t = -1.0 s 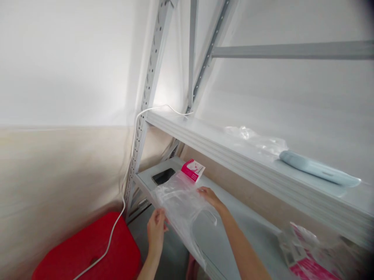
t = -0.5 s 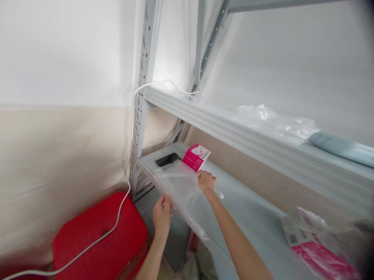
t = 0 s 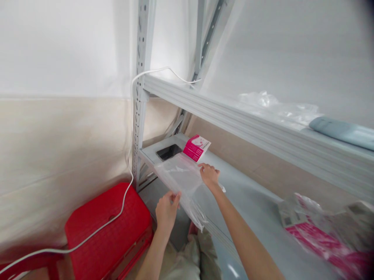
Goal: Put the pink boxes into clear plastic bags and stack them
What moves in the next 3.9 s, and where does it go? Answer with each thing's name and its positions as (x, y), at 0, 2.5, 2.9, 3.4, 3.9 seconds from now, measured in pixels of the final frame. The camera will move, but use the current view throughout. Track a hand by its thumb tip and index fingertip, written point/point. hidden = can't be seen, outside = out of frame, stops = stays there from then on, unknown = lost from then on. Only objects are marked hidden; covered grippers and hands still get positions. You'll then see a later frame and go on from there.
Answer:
clear plastic bag: (183, 183) (193, 187) stops
clear plastic bag: hidden (289, 267) (279, 267) (261, 256) (285, 264)
left hand: (178, 192)/(178, 201) (287, 252)/(289, 254) (250, 248)/(250, 243) (258, 227)/(259, 220) (262, 257)/(267, 244)
right hand: (203, 167)/(198, 165) outside/(310, 266) outside (317, 266)/(306, 261) outside

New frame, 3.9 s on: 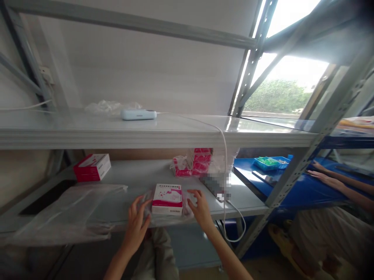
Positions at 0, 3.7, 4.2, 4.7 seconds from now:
pink and white box: (168, 199) (111, 169) stops
left hand: (149, 211)/(151, 200) (80, 178)/(85, 172) (53, 177)/(44, 169) unknown
right hand: (188, 201)/(185, 192) (116, 177)/(120, 166) (117, 176)/(123, 163) (108, 195)/(110, 185)

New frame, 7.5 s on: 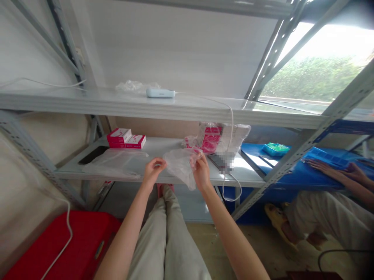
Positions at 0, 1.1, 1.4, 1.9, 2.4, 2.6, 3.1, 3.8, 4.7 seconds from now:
clear plastic bag: (180, 166) (184, 176) (179, 172) (171, 166) (174, 156) (175, 156) (174, 149) (178, 161) (170, 167)
left hand: (167, 164)/(164, 164) (161, 171)/(159, 170) (153, 159)/(151, 160) (147, 147)/(147, 149) (155, 141)/(153, 143) (157, 149)/(154, 149) (175, 166)/(176, 164) (175, 162)/(175, 170) (162, 174)/(161, 175)
right hand: (196, 157)/(199, 158) (209, 159)/(209, 157) (204, 154)/(204, 150) (201, 155)/(200, 159) (188, 154)/(197, 150) (179, 161)/(189, 156) (172, 155)/(177, 153) (186, 160)/(182, 161) (191, 168)/(187, 165)

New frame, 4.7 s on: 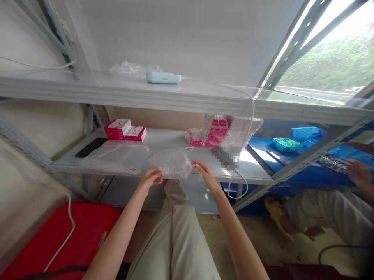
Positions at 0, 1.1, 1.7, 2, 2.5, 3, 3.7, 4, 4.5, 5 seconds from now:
clear plastic bag: (172, 163) (175, 172) (175, 180) (176, 181) (173, 183) (170, 181) (177, 180) (165, 167) (118, 157) (115, 159)
left hand: (165, 172)/(163, 173) (158, 187)/(155, 184) (157, 191)/(155, 193) (158, 191)/(156, 181) (155, 190)/(155, 182) (155, 190)/(155, 186) (169, 193)/(168, 192) (148, 175)/(146, 169) (91, 162)/(90, 165) (112, 166)/(105, 170)
right hand: (196, 166)/(191, 162) (205, 181)/(206, 181) (211, 192)/(214, 195) (202, 186)/(197, 174) (158, 161)/(161, 160) (160, 156)/(161, 157) (187, 160)/(189, 161) (177, 143)/(178, 145) (130, 136)/(131, 137) (125, 140)/(125, 140)

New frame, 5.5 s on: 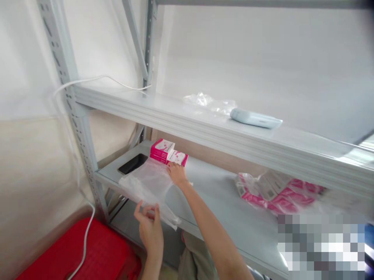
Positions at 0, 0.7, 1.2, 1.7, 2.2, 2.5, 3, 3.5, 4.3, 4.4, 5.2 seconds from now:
clear plastic bag: (151, 189) (159, 191) stops
pink and white box: (250, 191) (249, 188) (236, 205) (246, 229) (247, 225) (249, 230) (249, 230) (249, 230) (243, 227) (245, 228) (261, 235)
clear plastic bag: (246, 184) (246, 183) (231, 201) (256, 225) (269, 247) (272, 264) (278, 272) (284, 274) (308, 277) stops
right hand: (168, 168)/(168, 167) (254, 182)/(256, 183) (245, 201)/(238, 198) (283, 229)/(274, 226) (261, 237)/(255, 228) (268, 261)/(260, 251) (275, 265)/(261, 257) (277, 252)/(264, 240) (257, 230)/(251, 229) (261, 234)/(254, 230) unknown

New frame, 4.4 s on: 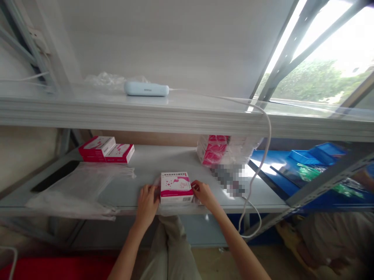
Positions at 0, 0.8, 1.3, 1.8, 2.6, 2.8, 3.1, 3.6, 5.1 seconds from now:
pink and white box: (176, 188) (171, 189) (163, 176) (115, 149) (115, 148) (113, 147) (112, 149) (108, 148) (98, 156)
clear plastic bag: (175, 205) (175, 205) (175, 205) (175, 205) (175, 205) (175, 205) (175, 205) (175, 205) (156, 210)
left hand: (154, 193)/(158, 187) (165, 188)/(158, 176) (183, 192)/(164, 168) (111, 157)/(105, 140) (102, 156)/(107, 146) (104, 156)/(107, 145) (103, 155)/(107, 146) (100, 149)/(101, 141) (123, 204)/(125, 189)

